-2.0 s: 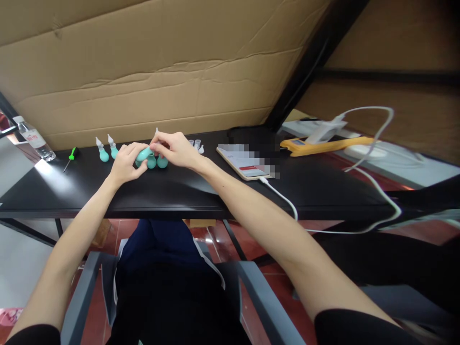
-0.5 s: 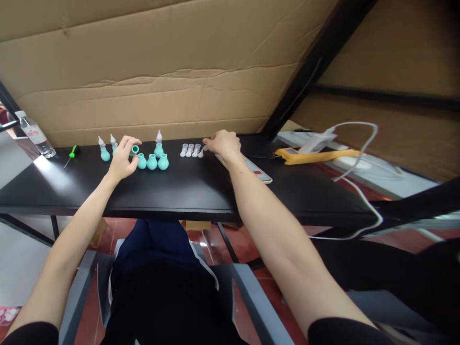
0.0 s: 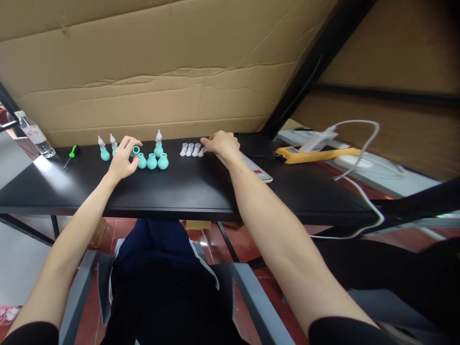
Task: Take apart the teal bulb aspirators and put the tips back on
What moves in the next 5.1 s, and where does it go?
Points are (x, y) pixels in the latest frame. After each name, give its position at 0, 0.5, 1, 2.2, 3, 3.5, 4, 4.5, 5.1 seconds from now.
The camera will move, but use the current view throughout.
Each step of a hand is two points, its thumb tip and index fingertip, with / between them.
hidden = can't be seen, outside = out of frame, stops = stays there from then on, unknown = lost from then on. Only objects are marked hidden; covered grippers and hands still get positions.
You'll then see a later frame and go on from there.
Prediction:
teal bulb: (135, 151) (135, 152) (124, 151) (128, 163) stops
teal bulb: (159, 150) (159, 150) (159, 150) (159, 150) (147, 135) (140, 155) (123, 151) stops
clear plastic nozzle collar: (159, 140) (159, 140) (159, 140) (159, 140) (156, 131) (146, 152) (128, 141) stops
white cone tip: (159, 133) (159, 133) (159, 133) (159, 133) (163, 127) (153, 147) (203, 134) (203, 143) (203, 152)
left hand: (133, 158)/(140, 148) (134, 159)/(140, 148) (127, 158)/(129, 143) (128, 164)/(131, 147) (135, 152)/(134, 139) (142, 159)/(148, 146) (127, 150)/(126, 136) stops
right hand: (201, 141)/(208, 143) (203, 143)/(204, 152) (202, 141)/(205, 148) (188, 128)/(183, 134) (157, 132)/(160, 133) (150, 143)/(149, 148) (204, 135)/(199, 136) (204, 155)/(199, 148) (206, 155)/(201, 147)

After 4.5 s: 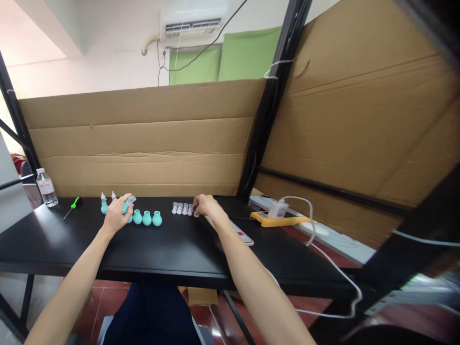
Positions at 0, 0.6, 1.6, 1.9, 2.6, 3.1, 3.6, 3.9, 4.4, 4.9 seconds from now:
teal bulb: (126, 206) (127, 204) hidden hidden (124, 197) (129, 200) (131, 200) (131, 200) (136, 200) (157, 207)
clear plastic nozzle collar: (132, 199) (133, 197) hidden hidden hidden (175, 200) (174, 200) (175, 201) (175, 207) hidden
white cone tip: (196, 204) (197, 212) (198, 216) stops
left hand: (129, 204)/(131, 195) (131, 203)/(131, 193) (151, 218)/(148, 215) (151, 220)/(152, 216) (128, 195)/(126, 190) (133, 199)/(131, 196) (136, 199)/(133, 197) (137, 200)/(133, 197) (142, 201)/(133, 191) (137, 197)/(131, 191)
right hand: (198, 214)/(193, 208) (199, 214)/(194, 206) (145, 214)/(149, 216) (150, 211)/(152, 214) (169, 198)/(172, 200) (170, 202)/(170, 202) (169, 203)/(170, 200) (169, 202)/(171, 203) (164, 190)/(163, 189) (155, 201)/(152, 200)

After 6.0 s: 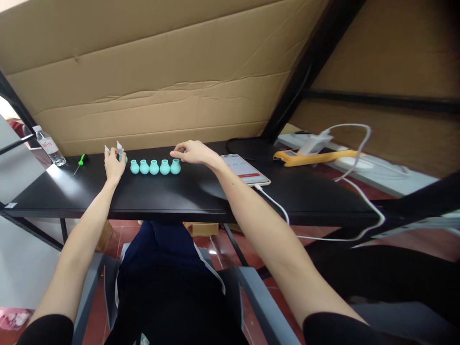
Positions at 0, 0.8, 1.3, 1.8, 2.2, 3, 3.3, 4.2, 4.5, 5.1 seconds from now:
teal bulb: (121, 157) hidden hidden (143, 161) (143, 163) (143, 160) (137, 159) (128, 156) stops
clear plastic nozzle collar: (120, 149) (151, 160) (153, 160) (149, 156) hidden hidden hidden (180, 153) hidden hidden
white cone tip: (119, 144) (157, 159) (161, 148) (163, 148) hidden hidden hidden hidden hidden hidden
left hand: (123, 155)/(118, 155) (146, 163)/(148, 160) (149, 165)/(149, 160) (146, 159)/(145, 156) (150, 164)/(151, 161) (149, 161)/(153, 154) (145, 159)/(151, 152) (134, 151)/(132, 148) (136, 151)/(134, 150) (138, 151)/(135, 151)
right hand: (171, 153)/(173, 158) (152, 161)/(153, 162) (157, 150)/(159, 150) (158, 150)/(161, 151) (151, 172)/(153, 172) (149, 169)/(152, 167) (147, 165)/(149, 163) (180, 155)/(176, 155) (183, 158)/(175, 161) (183, 159)/(176, 161)

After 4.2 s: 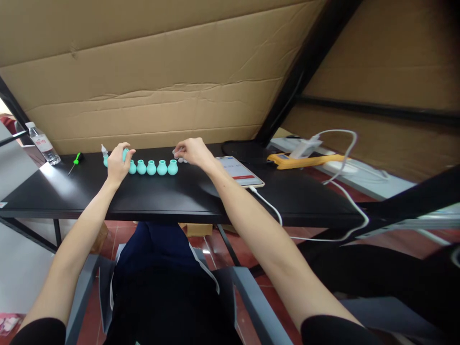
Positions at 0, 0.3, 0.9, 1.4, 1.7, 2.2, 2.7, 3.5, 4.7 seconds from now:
left hand: (132, 150)/(129, 147) (133, 151)/(131, 150) (136, 151)/(132, 151) (136, 151)/(132, 151) (136, 150)/(132, 151) (136, 150)/(132, 151) (136, 150)/(132, 152) (137, 150)/(133, 152) (119, 158)/(122, 155)
right hand: (177, 156)/(173, 156) (179, 159)/(172, 161) (180, 160)/(173, 162) (179, 158)/(172, 161) (178, 159)/(171, 160) (180, 150)/(178, 148) (185, 159)/(182, 159) (177, 156)/(173, 158) (176, 150)/(172, 151)

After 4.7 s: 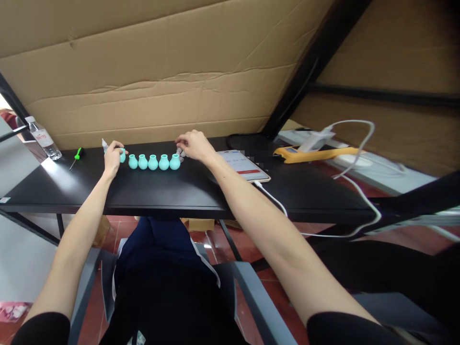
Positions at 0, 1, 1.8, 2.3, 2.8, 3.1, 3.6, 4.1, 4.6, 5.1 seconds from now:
teal bulb: (107, 156) (107, 156) (103, 149) (117, 150) (143, 163) (136, 162) (129, 158) (126, 156) stops
clear plastic nozzle collar: (105, 147) (105, 147) (102, 141) (120, 143) (150, 160) (141, 157) (134, 150) (132, 147) stops
white cone tip: (103, 142) (103, 142) (101, 135) (123, 137) (155, 157) (169, 129) (176, 143) (170, 154) stops
left hand: (120, 153)/(122, 149) (123, 154)/(123, 153) (107, 140)/(105, 147) (123, 143)/(118, 150) (152, 162)/(137, 167) (148, 158)/(136, 160) (134, 153)/(133, 154) (130, 149)/(132, 150) stops
right hand: (178, 144)/(174, 146) (178, 144)/(173, 146) (177, 142)/(173, 144) (166, 136)/(161, 139) (149, 157)/(145, 162) (168, 128)/(164, 130) (178, 140)/(170, 142) (171, 149)/(165, 154) (184, 157)/(173, 156) (183, 160)/(174, 158)

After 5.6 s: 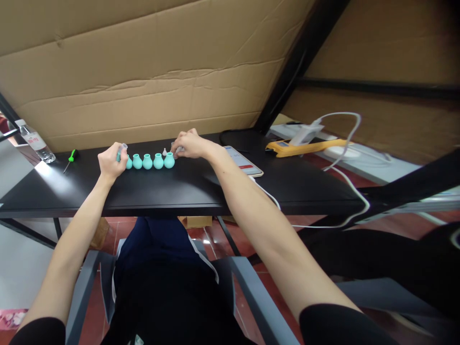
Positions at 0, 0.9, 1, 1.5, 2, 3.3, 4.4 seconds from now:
teal bulb: (119, 156) (118, 157) (118, 157) (118, 156) (119, 156) (130, 159) (134, 164)
clear plastic nozzle collar: hidden hidden (174, 149) (172, 137) (168, 139) (166, 147) hidden
clear plastic nozzle collar: (124, 148) (123, 147) (123, 147) (124, 147) (124, 147) (136, 153) (145, 161)
left hand: (123, 148)/(124, 151) (123, 148)/(124, 151) (123, 148)/(124, 151) (123, 148)/(123, 151) (124, 148)/(125, 151) (139, 155)/(135, 152) (147, 172)/(135, 164)
right hand: (178, 155)/(173, 159) (178, 153)/(164, 151) (176, 147)/(166, 146) (172, 137)/(170, 135) (171, 139)/(166, 136) (157, 126)/(155, 131) (146, 163)/(143, 166)

